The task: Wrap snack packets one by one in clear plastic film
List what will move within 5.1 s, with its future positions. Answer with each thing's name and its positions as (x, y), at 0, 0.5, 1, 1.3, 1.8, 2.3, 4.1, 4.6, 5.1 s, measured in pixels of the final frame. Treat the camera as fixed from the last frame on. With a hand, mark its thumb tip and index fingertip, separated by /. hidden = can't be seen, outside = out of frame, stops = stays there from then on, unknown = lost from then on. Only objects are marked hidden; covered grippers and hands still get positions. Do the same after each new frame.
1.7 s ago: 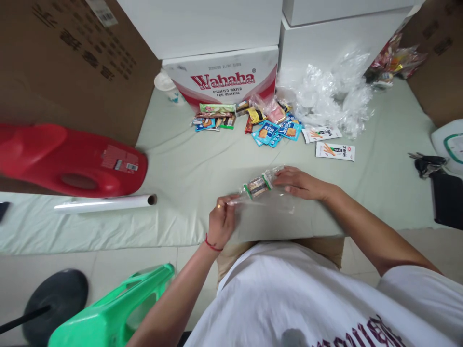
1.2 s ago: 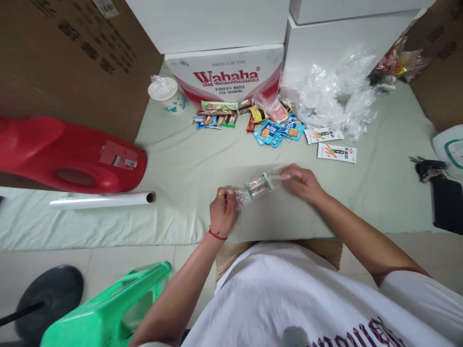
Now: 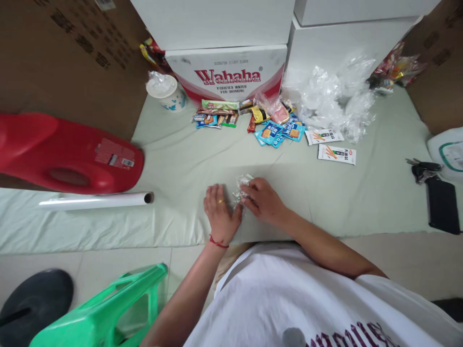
green-edged snack packet in clear film: (244, 190) (246, 190) (247, 187) (250, 187) (249, 173) (292, 188) hidden hidden hidden
white paper cup with blue pattern: (167, 94) (167, 94) (167, 94) (167, 94) (167, 94) (167, 94) (167, 94) (148, 87) (268, 162)
crumpled wad of plastic film: (161, 84) (161, 84) (161, 84) (161, 84) (161, 84) (161, 84) (161, 84) (158, 89) (279, 169)
left hand: (238, 202)/(229, 186) (238, 200)/(229, 204) (248, 198)/(249, 189) (258, 198)/(253, 181) (256, 178)/(249, 168) (292, 188)/(282, 181) (200, 177)/(203, 177) (167, 104)/(170, 109) (264, 193)/(273, 193)
right hand: (241, 201)/(238, 190) (246, 214)/(242, 196) (254, 217)/(245, 199) (268, 207)/(261, 203) (284, 200)/(277, 200) (297, 195)/(294, 184) unknown

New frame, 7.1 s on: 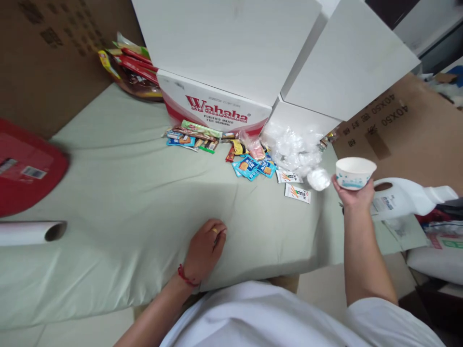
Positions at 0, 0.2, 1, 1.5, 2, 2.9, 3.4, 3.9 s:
white paper cup with blue pattern: (354, 173) (354, 203) (358, 194) (336, 150) (337, 144) stops
crumpled wad of plastic film: (318, 179) (318, 179) (318, 179) (318, 179) (315, 188) (323, 186) stops
pink translucent plastic bowl: (139, 86) (139, 86) (139, 86) (139, 86) (139, 86) (136, 94) (137, 148) (221, 173)
bunch of assorted snack packets: (132, 67) (132, 67) (132, 67) (132, 67) (132, 67) (127, 76) (121, 135) (197, 157)
left hand: (224, 230)/(228, 233) (225, 230)/(228, 232) (226, 229)/(228, 231) (227, 229)/(230, 227) (180, 192)/(183, 193) (150, 111)/(140, 102) (147, 170)/(141, 174) (184, 197)/(170, 195)
right hand: (372, 175)/(354, 165) (357, 201)/(345, 195) (350, 206)/(349, 207) (333, 156)/(340, 155) (318, 181)/(315, 178) (271, 229)/(265, 225) stops

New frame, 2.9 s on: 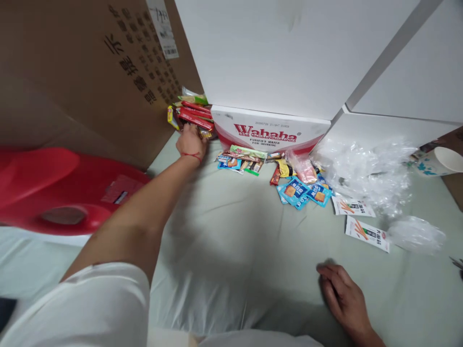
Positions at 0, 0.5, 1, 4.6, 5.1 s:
pink translucent plastic bowl: (198, 125) (194, 179) (268, 224) hidden (441, 185)
bunch of assorted snack packets: (192, 112) (184, 169) (242, 201) (245, 176) (245, 176)
left hand: (207, 138)/(200, 132) (201, 199)/(197, 201) (229, 253)/(215, 248) (230, 300)/(232, 292) (229, 299)/(231, 296)

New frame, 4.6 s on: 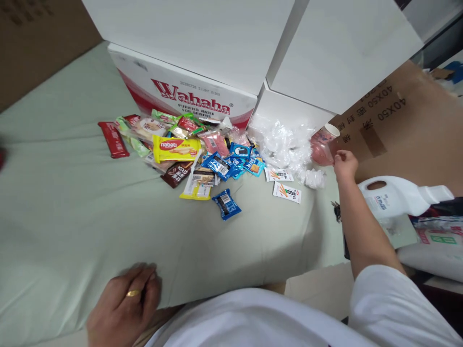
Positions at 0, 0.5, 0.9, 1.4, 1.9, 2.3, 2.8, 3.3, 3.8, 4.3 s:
clear plastic film sheet: hidden hidden (275, 170) (262, 222) (255, 243) (238, 249) (232, 239) (228, 249) (227, 245) (229, 250)
left hand: (154, 277)/(157, 269) (152, 277)/(155, 272) (150, 278)/(156, 272) (191, 255)/(194, 255) (217, 234)/(216, 238) (229, 248)/(221, 248) (217, 254)/(222, 257) (213, 237)/(215, 247) (203, 235)/(206, 244) (206, 236)/(206, 249)

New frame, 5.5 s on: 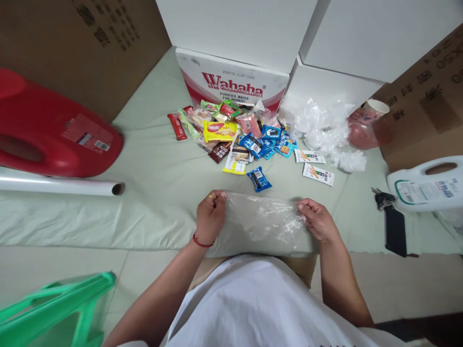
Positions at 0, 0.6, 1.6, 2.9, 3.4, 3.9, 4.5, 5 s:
clear plastic film sheet: (262, 220) (266, 216) (274, 223) (252, 216) (249, 215) (243, 214) stops
dark blue snack packet: (259, 179) (259, 179) (259, 179) (259, 179) (259, 179) (259, 179) (286, 168) (234, 203)
left hand: (223, 194)/(227, 198) (233, 191)/(235, 201) (242, 247)/(232, 246) (247, 225)/(254, 219) (240, 217)/(241, 200) (225, 217)/(226, 199) (219, 205)/(221, 189) (219, 204)/(221, 188)
right hand: (297, 204)/(299, 208) (268, 245)/(275, 222) (276, 184)/(278, 187) (239, 179)/(237, 181) (270, 203)/(275, 182) (280, 172)/(279, 174) (281, 171)/(284, 162) (235, 207)/(235, 190)

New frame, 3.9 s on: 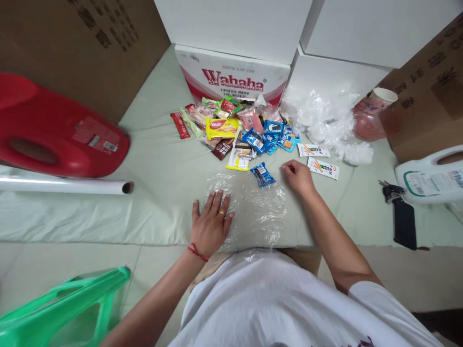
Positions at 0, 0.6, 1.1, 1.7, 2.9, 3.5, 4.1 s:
clear plastic film sheet: (250, 209) (250, 209) (250, 209) (255, 209) (265, 209) stops
dark blue snack packet: (262, 174) (290, 162) (239, 199) (251, 198) (269, 194) (267, 204) (269, 204)
left hand: (230, 212)/(230, 195) (223, 201)/(225, 186) (224, 200)/(225, 185) (235, 200)/(233, 184) (245, 204)/(243, 186) stops
right hand: (284, 167)/(282, 169) (284, 166)/(287, 156) (239, 203)/(239, 186) (285, 227)/(282, 206) (271, 201)/(266, 185) (268, 212)/(262, 196) (252, 144)/(258, 132)

